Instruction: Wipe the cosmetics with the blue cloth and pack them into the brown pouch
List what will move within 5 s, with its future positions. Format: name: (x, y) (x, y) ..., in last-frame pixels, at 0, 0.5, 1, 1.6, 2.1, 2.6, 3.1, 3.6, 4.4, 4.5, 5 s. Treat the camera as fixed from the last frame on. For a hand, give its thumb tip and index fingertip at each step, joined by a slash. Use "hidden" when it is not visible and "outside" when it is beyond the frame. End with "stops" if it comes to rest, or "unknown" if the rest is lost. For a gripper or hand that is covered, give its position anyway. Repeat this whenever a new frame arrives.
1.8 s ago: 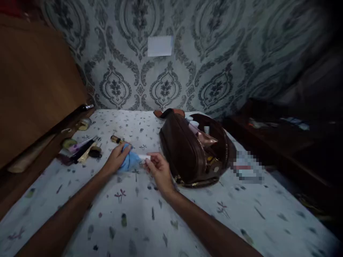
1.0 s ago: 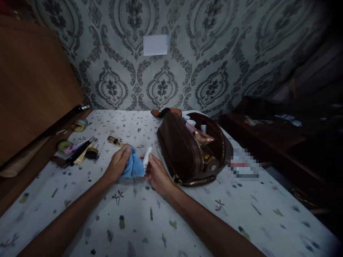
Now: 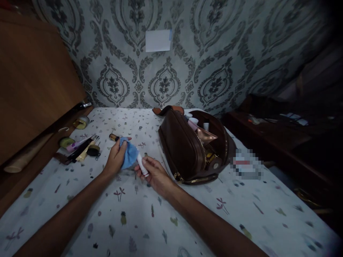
blue cloth: (129, 154) (129, 154) (129, 156) (129, 157) (136, 156) (132, 163) (127, 161) (147, 154) (206, 141) (204, 141) (201, 141)
slim white cosmetic stick: (142, 165) (138, 164) (138, 165) (139, 164) (142, 161) (149, 156) (145, 157) (171, 149) (229, 123) (223, 127) (214, 133)
brown leather pouch: (193, 146) (193, 146) (193, 146) (193, 146) (193, 146) (193, 146) (193, 146) (193, 146) (198, 155) stops
left hand: (126, 141)/(131, 141) (134, 147)/(133, 149) (135, 146)/(133, 152) (135, 146)/(133, 152) (143, 154)/(142, 162) (142, 167)/(139, 169) (136, 146)/(134, 158) (161, 140)/(155, 145) (201, 142)/(215, 136) (202, 143)/(215, 136) (201, 142)/(211, 135)
right hand: (141, 159)/(140, 164) (135, 168)/(135, 166) (138, 164)/(135, 166) (139, 162)/(136, 163) (140, 161)/(140, 160) (147, 153)/(146, 153) (146, 160)/(147, 153) (181, 158)/(179, 146) (236, 116)/(232, 115) (229, 119)/(223, 119) (219, 126)/(217, 130)

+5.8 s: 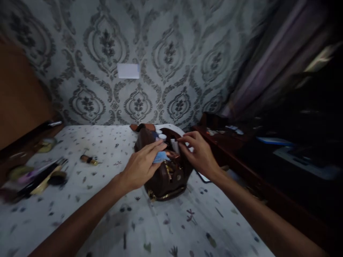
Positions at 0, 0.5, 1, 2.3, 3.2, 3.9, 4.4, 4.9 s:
blue cloth: (160, 156) (101, 156) hidden (99, 189) (97, 190) (98, 191) (104, 192) (104, 192)
gold and black cosmetic bottle: (89, 160) hidden hidden (116, 185) (114, 184) (112, 188) (113, 179) (115, 178)
left hand: (160, 160)/(168, 147) (99, 160)/(102, 152) unknown
right hand: (180, 144)/(176, 143) (157, 180)/(147, 178) (105, 199)/(102, 189) (108, 192)/(114, 184) (112, 184)/(113, 189) (106, 191)/(108, 191) (111, 185)/(110, 183) (111, 186)/(112, 185)

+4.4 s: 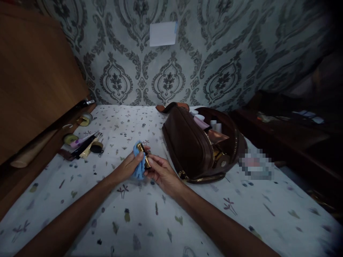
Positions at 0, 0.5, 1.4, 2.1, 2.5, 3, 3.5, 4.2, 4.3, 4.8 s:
blue cloth: (139, 164) (139, 164) (138, 163) (139, 171) (193, 163) (218, 138) (208, 139) (194, 146) (196, 146) (204, 145)
gold and black cosmetic bottle: (144, 155) (145, 155) (148, 162) (162, 168) (247, 187) outside (311, 148) (234, 115) (221, 114) hidden
brown leather pouch: (201, 144) (201, 144) (201, 144) (201, 144) (201, 144) (206, 153) (206, 149) (199, 156) (200, 155) (206, 150)
right hand: (147, 159)/(144, 158) (145, 160)/(145, 160) (151, 154)/(152, 156) (160, 167)/(161, 165) (256, 200)/(254, 192) outside (318, 156)/(327, 146) (237, 113)/(230, 115) (224, 111)/(219, 113) (200, 112)/(191, 112)

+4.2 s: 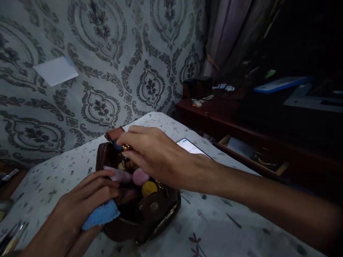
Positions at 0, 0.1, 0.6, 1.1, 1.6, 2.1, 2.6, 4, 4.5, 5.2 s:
blue cloth: (102, 214) (103, 214) (104, 214) (105, 213) (109, 210) (116, 200) (66, 205) outside (23, 250) outside
small round black jar: outside outside outside outside outside outside outside hidden (17, 252) (18, 250)
brown leather pouch: (140, 194) (140, 193) (140, 188) (139, 188) (139, 187) (138, 188) (130, 187) stops
left hand: (106, 212)/(118, 193) (109, 210)/(119, 196) (105, 210)/(123, 193) (109, 210)/(119, 199) (113, 205)/(124, 197) (116, 198)/(131, 182) (74, 184)/(87, 169) outside/(3, 239) (7, 253)/(20, 228) outside
right hand: (127, 150)/(122, 155) (121, 147)/(115, 153) (115, 146)/(107, 150) (114, 148)/(105, 144) (118, 155)/(114, 154) (119, 154)/(117, 158) (124, 172)/(125, 180) outside outside outside

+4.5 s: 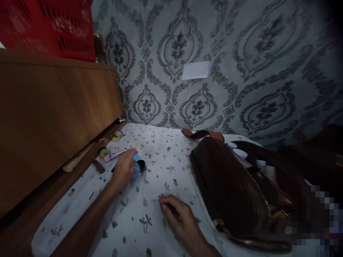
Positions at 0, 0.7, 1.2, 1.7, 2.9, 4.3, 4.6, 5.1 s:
blue cloth: (136, 166) (119, 170) (118, 168) hidden (174, 187) (158, 168) (158, 166) (166, 182)
pink and white tube: (113, 156) (120, 152) (125, 150) hidden (182, 195) (170, 187) (175, 188) (183, 188)
left hand: (131, 162)/(137, 153) (115, 158)/(119, 153) (122, 154)/(119, 153) unknown
right hand: (164, 203)/(158, 206) (164, 205)/(157, 206) (165, 209)/(156, 205) (166, 204)/(165, 181) (176, 195)/(175, 188) (174, 196)/(171, 187) (176, 192)/(176, 184) (181, 185)/(181, 190)

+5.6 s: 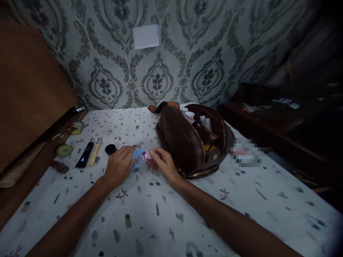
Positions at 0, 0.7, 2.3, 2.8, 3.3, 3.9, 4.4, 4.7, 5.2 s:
blue cloth: (136, 157) (141, 156) hidden hidden hidden (213, 185) (212, 185) (218, 148) (198, 139)
pink and white tube: (145, 156) (148, 157) (146, 182) (144, 183) (183, 185) (288, 183) (266, 146) (276, 136) (273, 131)
left hand: (137, 157)/(139, 150) (141, 159)/(145, 154) unknown
right hand: (149, 150)/(151, 158) (146, 154)/(148, 157) (133, 183)/(138, 176) (137, 177)/(132, 175) (184, 200)/(173, 180) (300, 163)/(276, 148) (284, 138)/(285, 129) (288, 133)/(298, 121) (274, 133)/(284, 116)

